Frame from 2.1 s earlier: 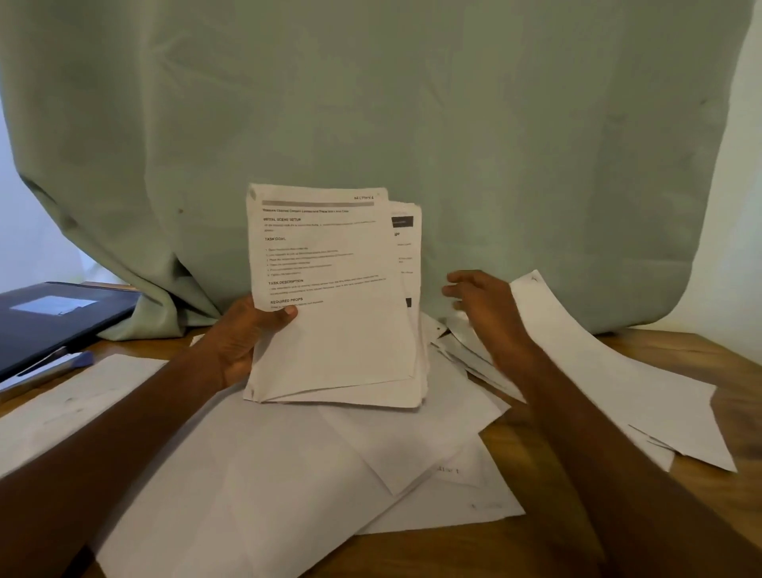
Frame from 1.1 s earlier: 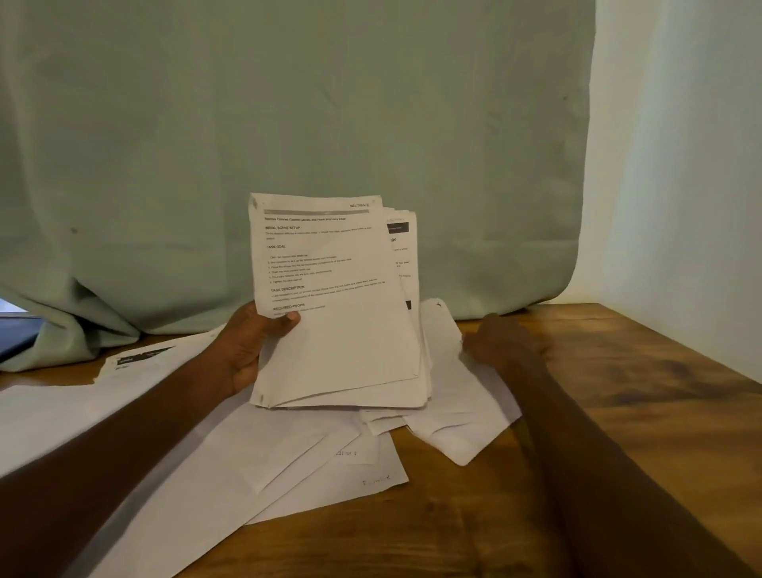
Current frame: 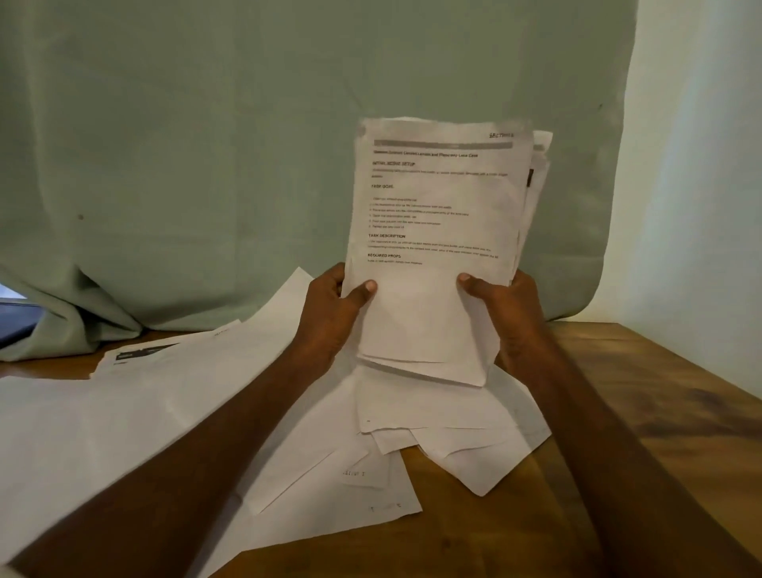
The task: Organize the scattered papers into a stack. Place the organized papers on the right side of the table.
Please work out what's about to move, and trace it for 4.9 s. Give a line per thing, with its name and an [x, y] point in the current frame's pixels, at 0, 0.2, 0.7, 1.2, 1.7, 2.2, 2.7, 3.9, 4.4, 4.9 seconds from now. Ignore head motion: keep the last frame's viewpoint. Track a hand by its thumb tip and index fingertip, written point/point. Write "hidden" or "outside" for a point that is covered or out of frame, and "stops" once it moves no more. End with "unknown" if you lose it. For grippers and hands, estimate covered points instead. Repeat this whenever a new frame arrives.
thick stack of printed papers: [438, 250] [421, 273] [426, 264] [435, 263] [438, 261] [429, 266] [419, 278] [420, 272] [649, 361] [660, 370]
left hand: [371, 282]/[370, 267] [383, 312]/[371, 286] [368, 323]/[354, 301] [344, 345]/[361, 312] [357, 348]/[341, 343] [347, 291]/[333, 283] [383, 324]/[379, 302] [392, 308]/[379, 291] [575, 369]/[573, 365] [607, 373]/[596, 360]
right hand: [460, 277]/[474, 261] [442, 301]/[450, 279] [455, 298]/[462, 281] [466, 298]/[476, 283] [463, 295]/[474, 279] [454, 300]/[460, 284] [459, 286]/[458, 276] [471, 311]/[471, 300] [722, 378]/[738, 381] [714, 373]/[723, 359]

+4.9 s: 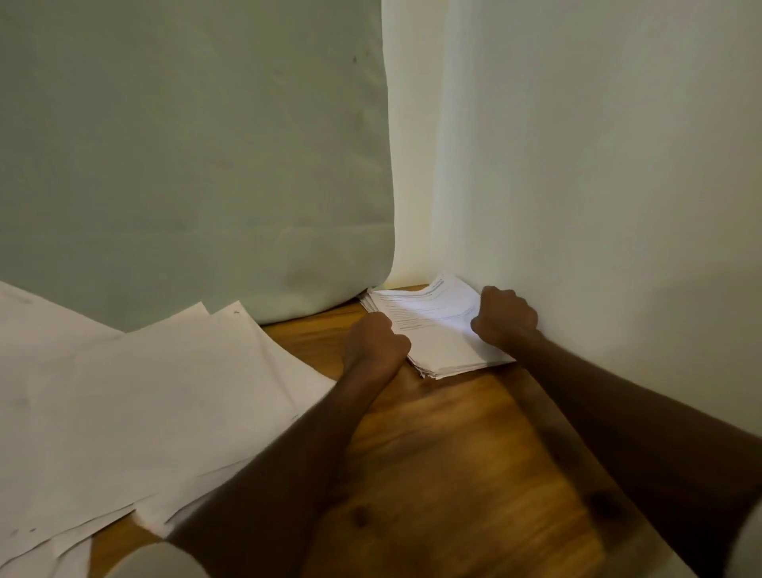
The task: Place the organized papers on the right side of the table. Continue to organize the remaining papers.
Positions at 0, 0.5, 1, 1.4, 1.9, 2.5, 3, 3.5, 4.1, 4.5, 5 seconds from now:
thick stack of printed papers: [438, 327] [433, 324] [303, 328] stops
left hand: [399, 339]/[392, 327] [393, 334]/[390, 317] [317, 294]/[329, 274] outside outside outside outside outside outside outside outside
right hand: [482, 319]/[488, 305] [461, 305]/[466, 285] [372, 297]/[354, 288] [153, 319]/[128, 321] [51, 375]/[49, 383] [26, 385]/[24, 389] outside/[18, 405] [89, 402]/[50, 394] outside/[8, 348] outside outside

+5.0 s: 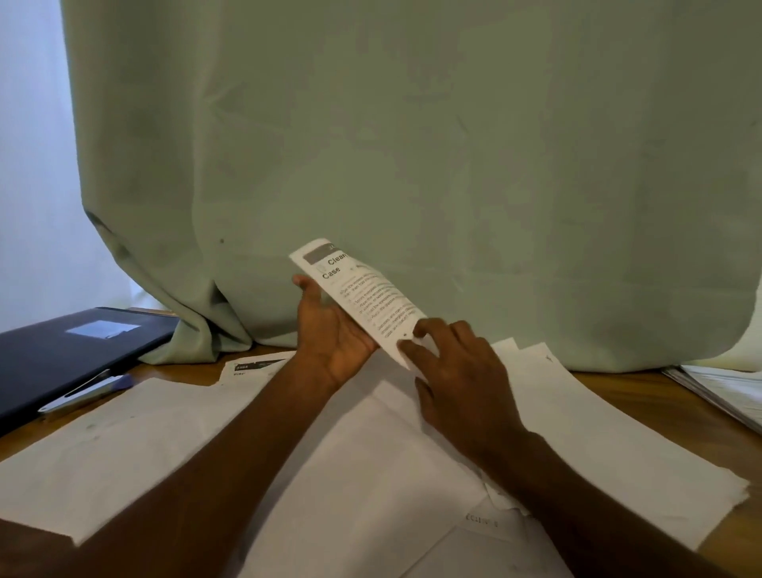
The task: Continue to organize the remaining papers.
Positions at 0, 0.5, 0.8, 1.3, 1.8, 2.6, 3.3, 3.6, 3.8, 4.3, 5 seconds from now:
"Clean Glasses" printed sheet: [369, 300] [404, 324] [419, 339] [434, 331] [384, 386] [381, 380] [476, 290] [460, 355] [468, 382] stops
printed sheet with thin grey header: [357, 495] [357, 495] [357, 495] [357, 495] [357, 495] [357, 495] [357, 495] [357, 495] [357, 495] [357, 495] [290, 493]
left hand: [314, 264]/[371, 270] [368, 307]/[378, 283] [378, 314]/[381, 302] [364, 308]/[372, 314] [347, 341]/[346, 331] [335, 334]/[336, 321] [362, 339]/[354, 338] [342, 330]/[353, 331] [321, 325]/[324, 328] [174, 428]/[155, 411] [223, 325]/[228, 333]
right hand: [423, 374]/[413, 342] [464, 311]/[473, 290] [459, 336]/[456, 329] [480, 341]/[478, 333] [503, 370]/[502, 369] [455, 365]/[474, 356] [542, 313]/[527, 286] [488, 382]/[462, 359] [449, 408]/[449, 389] [212, 483]/[268, 411] [205, 483]/[283, 404]

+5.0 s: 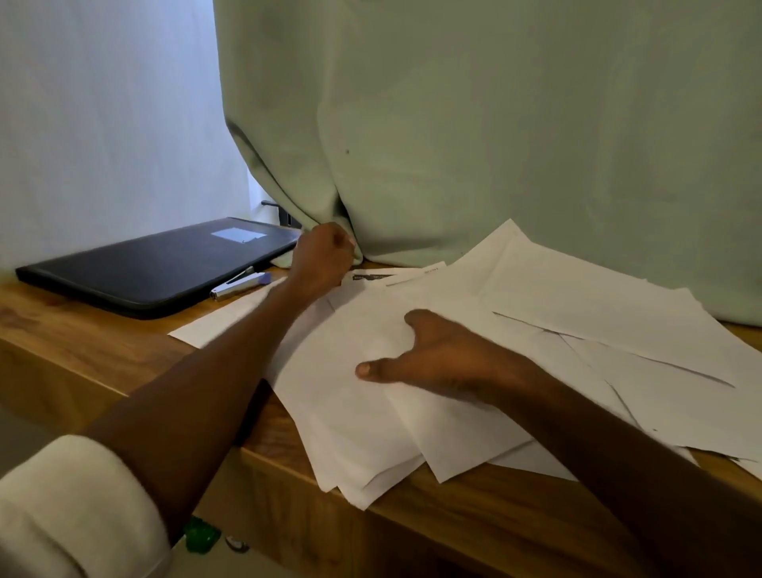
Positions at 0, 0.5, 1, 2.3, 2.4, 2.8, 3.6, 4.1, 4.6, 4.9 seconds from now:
printed sheet with thin grey header: [441, 381] [476, 271] [459, 251] [624, 325] [626, 317] [626, 317] [626, 317] [626, 317] [626, 317] hidden
printed sheet with thin grey header: [345, 399] [345, 399] [345, 399] [345, 399] [345, 399] [378, 378] [458, 238] [445, 244] [462, 280] [511, 248]
left hand: [349, 236]/[353, 245] [339, 181]/[359, 214] [393, 209]/[397, 196] [376, 279]/[382, 286] [370, 275]/[378, 281] [350, 265]/[356, 266] [341, 185]/[372, 231] [399, 227]/[412, 223] [400, 249]/[408, 233] [396, 244]/[400, 260]
right hand: [352, 365]/[404, 314] [466, 230]/[451, 223] [543, 198]/[504, 197] [507, 283]/[526, 290] [471, 282]/[485, 284] [353, 393]/[385, 318] [485, 260]/[466, 244] [471, 268]/[446, 255] [533, 230]/[490, 240] [570, 236]/[564, 216]

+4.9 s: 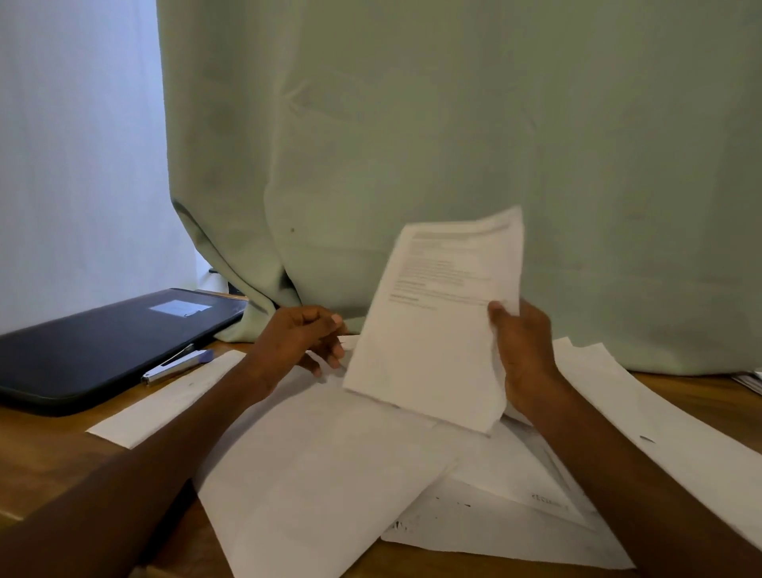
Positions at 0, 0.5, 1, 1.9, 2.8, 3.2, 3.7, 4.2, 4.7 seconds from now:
printed sheet with thin grey header: [443, 319] [481, 352] [488, 377] [488, 377] hidden hidden hidden hidden hidden
printed sheet with thin grey header: [321, 465] [321, 465] [321, 465] [336, 339] [401, 360] [505, 268] [492, 383] stops
"Washing Vegetables" printed sheet: hidden hidden hidden [305, 485] [305, 485] [305, 485] [305, 485] [305, 485] [314, 426]
left hand: [338, 318]/[343, 333] [308, 343]/[313, 350] [280, 348]/[287, 355] [242, 259]/[275, 291] [320, 312]/[325, 310] [311, 334]/[310, 335] [281, 348]/[278, 344] [256, 335]/[260, 336] [253, 279]/[263, 306]
right hand: [493, 306]/[486, 289] [471, 378]/[448, 354] [321, 402]/[335, 365] [369, 348]/[361, 342] [496, 280]/[432, 289] [548, 273]/[546, 251] [434, 382]/[451, 373] [270, 471]/[305, 397] [330, 415]/[336, 398]

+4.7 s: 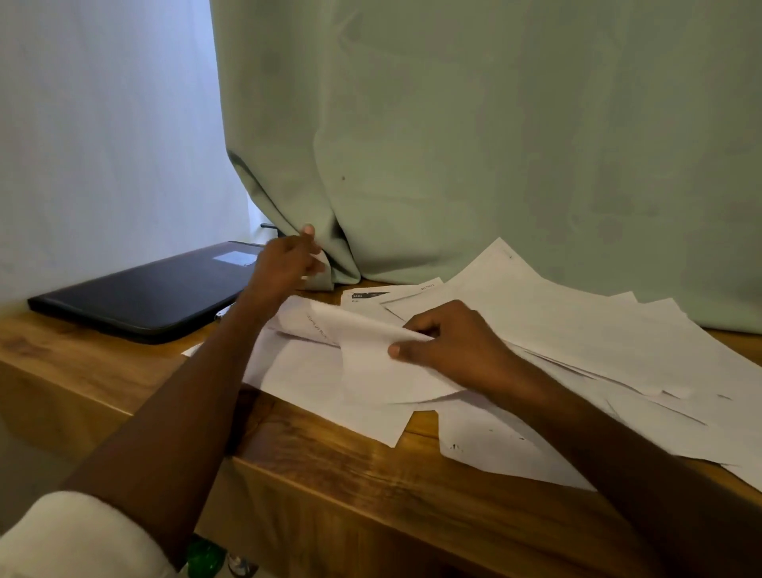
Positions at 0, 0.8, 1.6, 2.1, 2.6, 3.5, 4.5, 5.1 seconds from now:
"Washing Vegetables" printed sheet: [381, 352] [380, 372] [429, 260] [451, 310] [523, 216] [625, 329] stops
printed sheet with two black bars: [304, 375] [304, 375] [304, 375] [304, 375] [304, 375] [316, 353] [456, 212] [501, 226]
white sheet with printed text: hidden hidden hidden hidden [403, 308] [403, 308] [403, 308] [413, 341]
printed sheet with black header: [369, 296] [369, 296] [369, 296] [369, 296] [369, 296] [369, 296] [369, 296] [350, 368]
left hand: [309, 225]/[318, 252] [314, 241]/[319, 257] [371, 247]/[378, 241] [377, 259]/[382, 261] [336, 286]/[340, 292] [342, 256]/[342, 272] [372, 251]/[381, 248] [383, 327]/[386, 307]
right hand: [387, 351]/[392, 337] [354, 391]/[364, 352] [487, 243]/[456, 236] [494, 272]/[471, 269] [530, 263]/[513, 231] [338, 399]/[348, 355] [489, 267]/[486, 272] [522, 271]/[526, 272]

